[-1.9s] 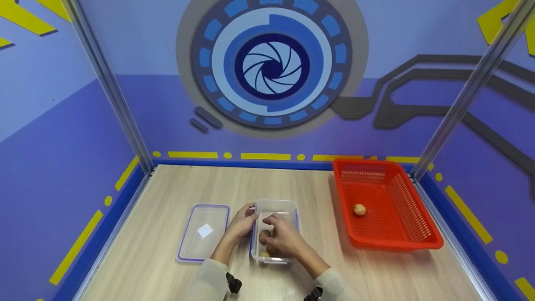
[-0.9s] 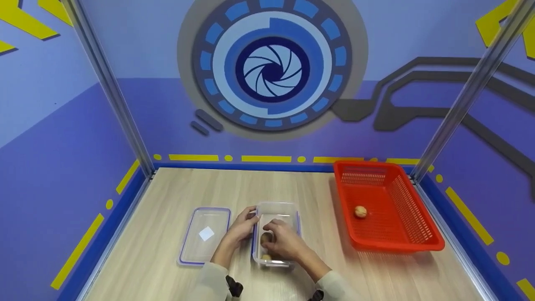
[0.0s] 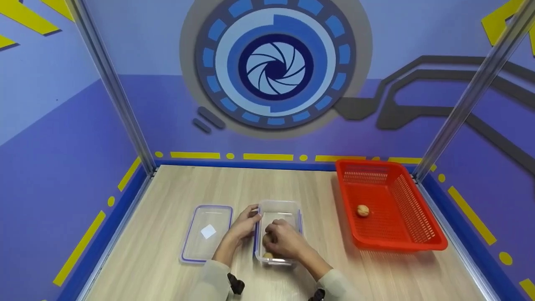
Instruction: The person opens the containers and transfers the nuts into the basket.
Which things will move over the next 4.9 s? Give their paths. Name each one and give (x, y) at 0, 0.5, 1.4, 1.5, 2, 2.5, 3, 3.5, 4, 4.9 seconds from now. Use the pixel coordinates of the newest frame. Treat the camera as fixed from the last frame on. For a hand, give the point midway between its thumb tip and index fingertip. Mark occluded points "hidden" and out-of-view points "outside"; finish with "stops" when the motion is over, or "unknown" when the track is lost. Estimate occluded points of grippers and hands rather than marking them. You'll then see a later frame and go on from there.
walnut: (269, 237) (268, 237) (267, 232) (269, 229) (285, 213) (309, 201) (330, 195) (349, 193) (359, 195) (358, 202)
right hand: (270, 239) (270, 237) (270, 236) (272, 233) (288, 217) (312, 204) (332, 200) (352, 196) (361, 198) (361, 203)

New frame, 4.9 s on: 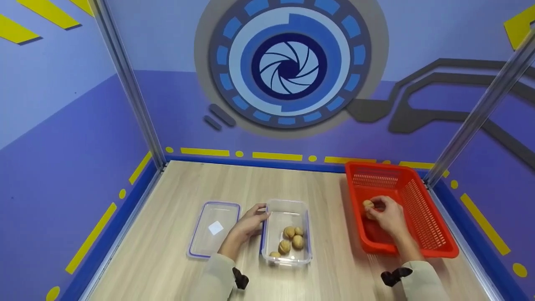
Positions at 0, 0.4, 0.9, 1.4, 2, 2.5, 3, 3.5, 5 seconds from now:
walnut: (368, 205) (368, 204) (364, 215) stops
right hand: (370, 206) (371, 206) (371, 205) (369, 199) (334, 203) (299, 217) (287, 224) (287, 230) (287, 233)

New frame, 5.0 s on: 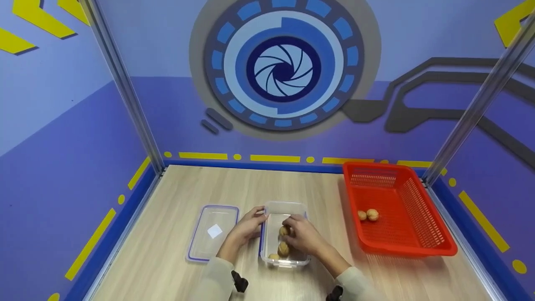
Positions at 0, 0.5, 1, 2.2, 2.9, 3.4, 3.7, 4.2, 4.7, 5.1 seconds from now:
walnut: (285, 231) (284, 230) (283, 226) (319, 205) (348, 192) (364, 193) (367, 196) (369, 199) (366, 203) (364, 205)
right hand: (285, 235) (285, 234) (286, 230) (322, 208) (353, 195) (368, 195) (371, 198) (372, 201) (370, 203) (367, 207)

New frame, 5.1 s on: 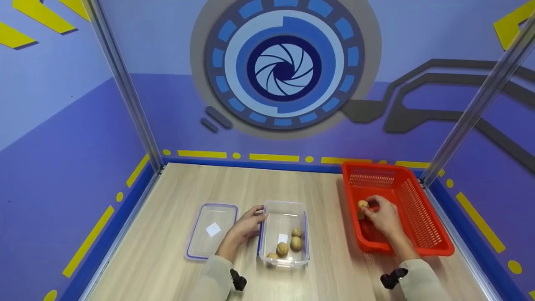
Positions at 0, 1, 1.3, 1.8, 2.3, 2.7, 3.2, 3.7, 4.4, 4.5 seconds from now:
walnut: (363, 205) (353, 186) stops
right hand: (366, 206) (366, 203) (357, 199) (330, 203) (305, 218) (293, 228) (284, 240) (283, 247) stops

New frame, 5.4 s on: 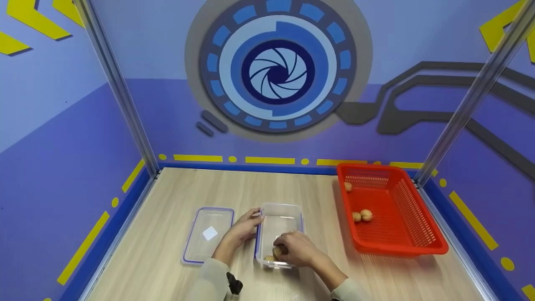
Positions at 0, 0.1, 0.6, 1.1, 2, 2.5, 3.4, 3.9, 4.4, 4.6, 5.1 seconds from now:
walnut: (278, 251) (279, 251) (278, 247) (280, 242) (299, 223) (315, 211) (345, 199) (359, 197) (364, 198) (362, 200) (361, 202)
right hand: (280, 253) (280, 253) (281, 250) (282, 246) (300, 226) (316, 215) (347, 201) (361, 198) (365, 199) (364, 200) (362, 203)

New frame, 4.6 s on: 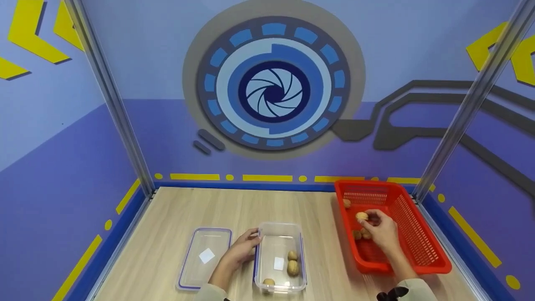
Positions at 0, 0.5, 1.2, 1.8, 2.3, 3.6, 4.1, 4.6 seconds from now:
walnut: (362, 217) (361, 220) (360, 225) (349, 210) stops
right hand: (364, 218) (362, 221) (362, 224) (352, 216) (306, 232) (292, 253) (292, 255) (293, 257)

